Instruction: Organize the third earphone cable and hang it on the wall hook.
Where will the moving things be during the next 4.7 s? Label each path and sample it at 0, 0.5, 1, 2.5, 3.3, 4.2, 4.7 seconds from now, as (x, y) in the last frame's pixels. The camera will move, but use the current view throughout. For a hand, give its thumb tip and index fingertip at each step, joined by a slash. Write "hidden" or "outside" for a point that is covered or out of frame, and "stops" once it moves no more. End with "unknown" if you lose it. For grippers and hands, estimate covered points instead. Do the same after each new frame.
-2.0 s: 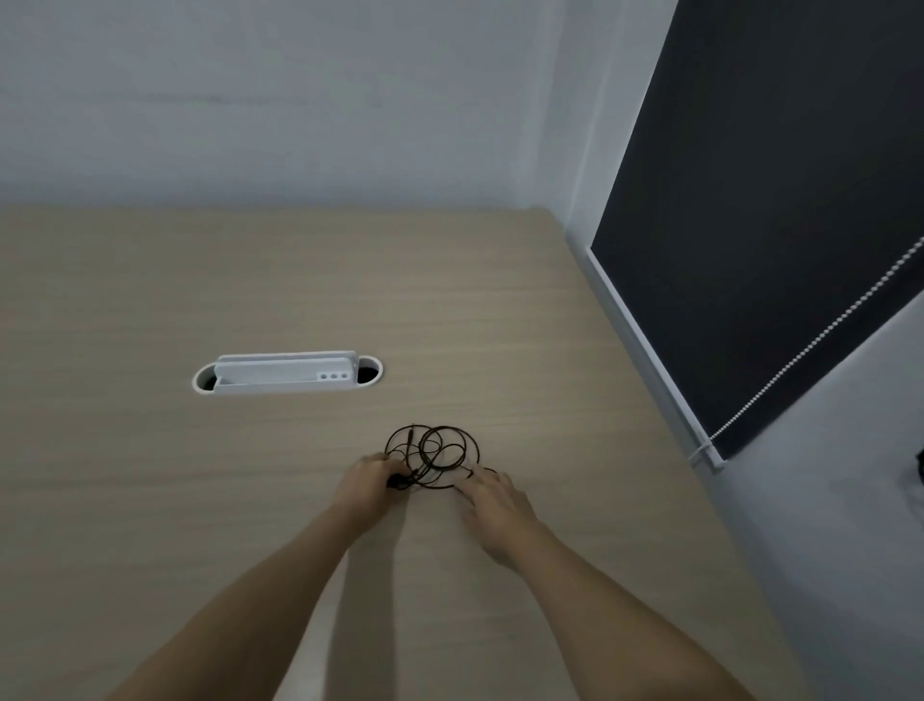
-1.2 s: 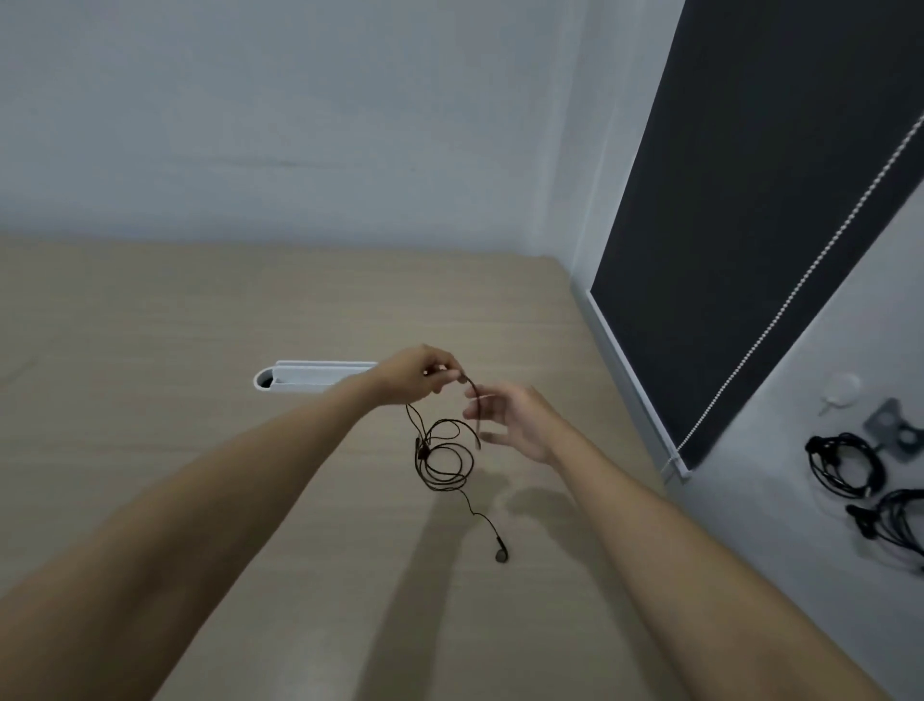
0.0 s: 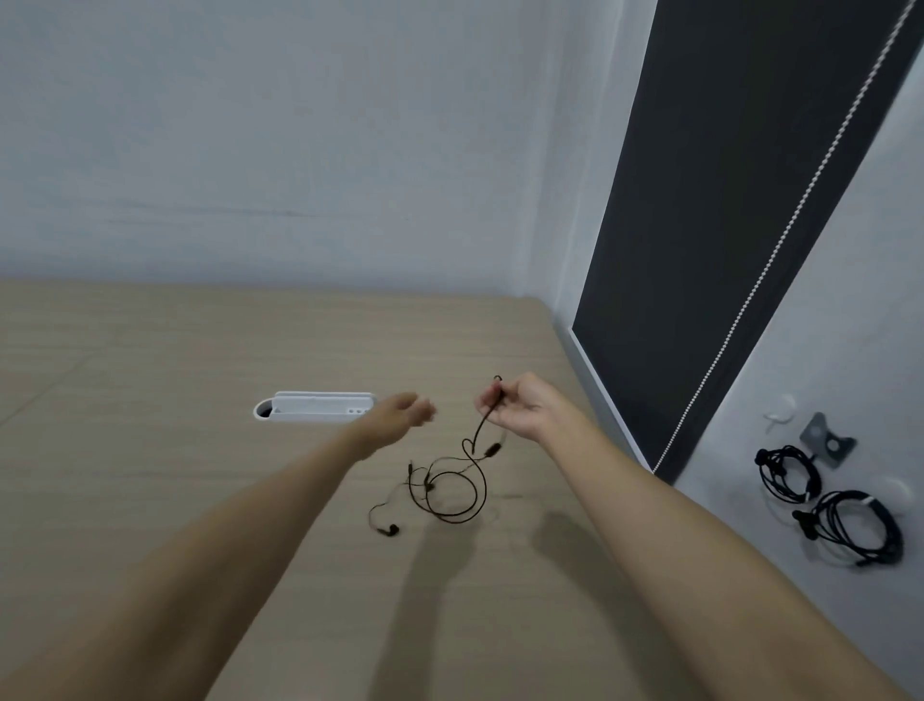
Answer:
black wired earphones: (452, 481) (445, 473) (448, 475) (464, 496) (470, 500) (489, 501) (484, 499)
left hand: (429, 396)/(434, 415) (363, 442)/(347, 466) (451, 366)/(441, 398) (448, 383)/(439, 400) (445, 373)/(451, 409) (455, 366)/(472, 402) (412, 305)/(415, 293)
right hand: (495, 394)/(494, 385) (571, 438)/(561, 422) (473, 391)/(472, 398) (522, 368)/(511, 374) (464, 362)/(469, 373) (488, 348)/(489, 357) (435, 445)/(417, 445)

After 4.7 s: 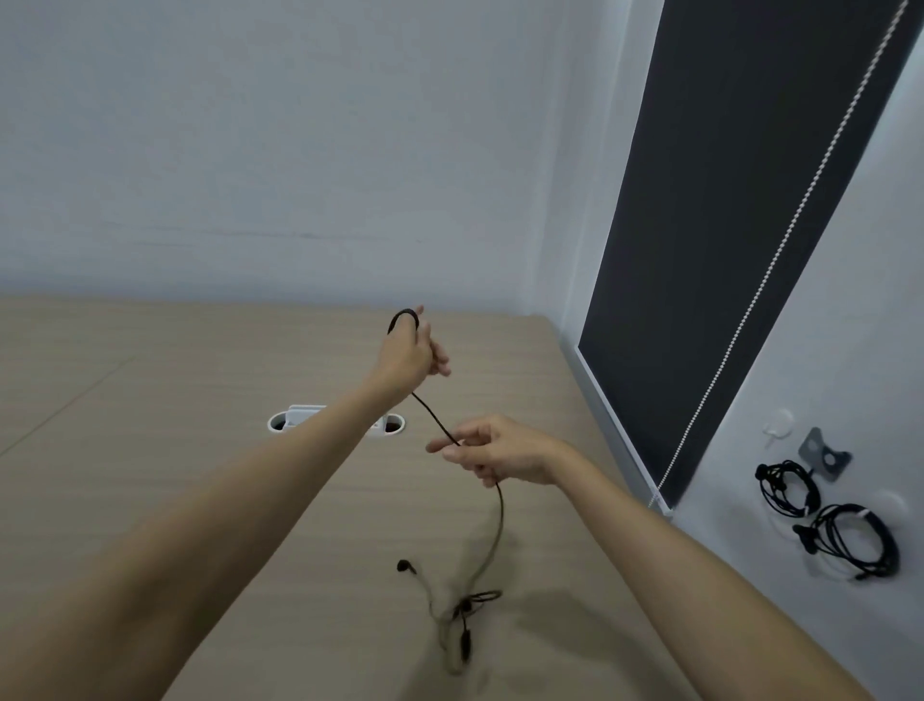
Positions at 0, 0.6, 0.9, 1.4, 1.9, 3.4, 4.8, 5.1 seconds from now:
black wired earphones: (488, 506) (488, 483) (491, 467) (472, 426) (484, 392) (450, 367) (422, 403) (435, 429)
left hand: (421, 321)/(424, 311) (449, 316)/(466, 311) (427, 347)/(433, 346) (446, 299)/(468, 300) (454, 376)/(449, 429) (447, 314)/(452, 328) (443, 381)/(438, 415) (452, 384)/(434, 416)
right hand: (442, 452)/(425, 453) (446, 403)/(431, 411) (453, 415)/(449, 421) (462, 403)/(450, 415) (495, 361)/(493, 381) (464, 417)/(449, 414) (445, 410)/(442, 408) (476, 389)/(470, 381)

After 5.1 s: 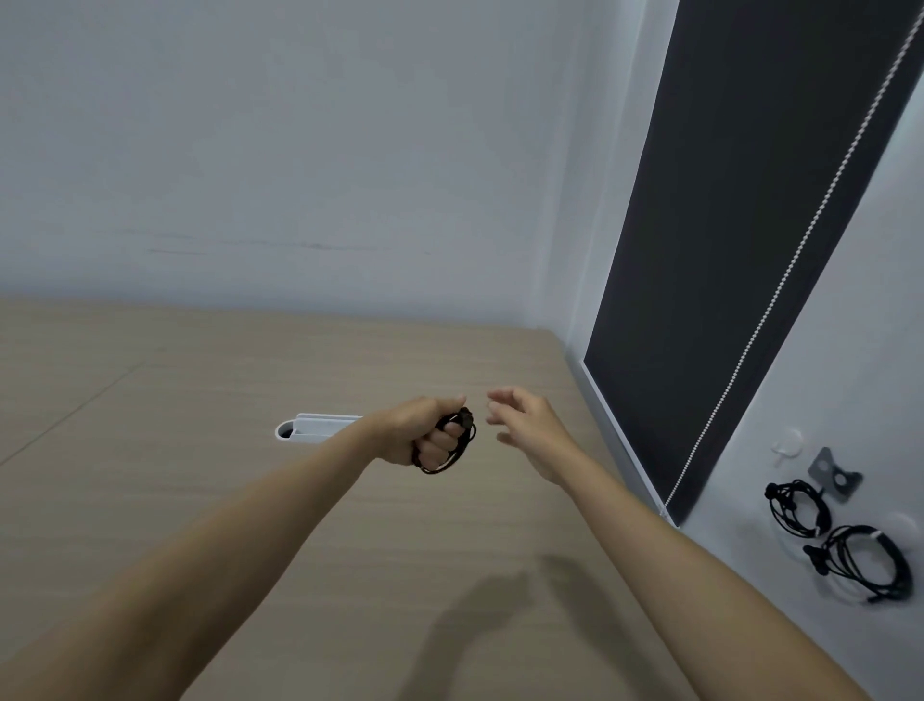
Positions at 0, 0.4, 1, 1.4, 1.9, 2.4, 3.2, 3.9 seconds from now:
black wired earphones: (448, 441) (450, 452) (476, 465) (501, 477) (576, 492) (705, 488) (760, 454) (760, 459)
left hand: (465, 396)/(448, 428) (471, 416)/(448, 430) (494, 439)/(478, 443) (524, 423)/(510, 454) (613, 448)/(593, 476) (702, 464)/(701, 476) (759, 435)/(763, 440) (747, 446)/(753, 439)
right hand: (489, 402)/(482, 394) (486, 423)/(471, 435) (512, 427)/(490, 441) (514, 449)/(511, 466) (591, 476)/(589, 484) (730, 490)/(718, 492) (774, 455)/(787, 472) (744, 476)/(762, 491)

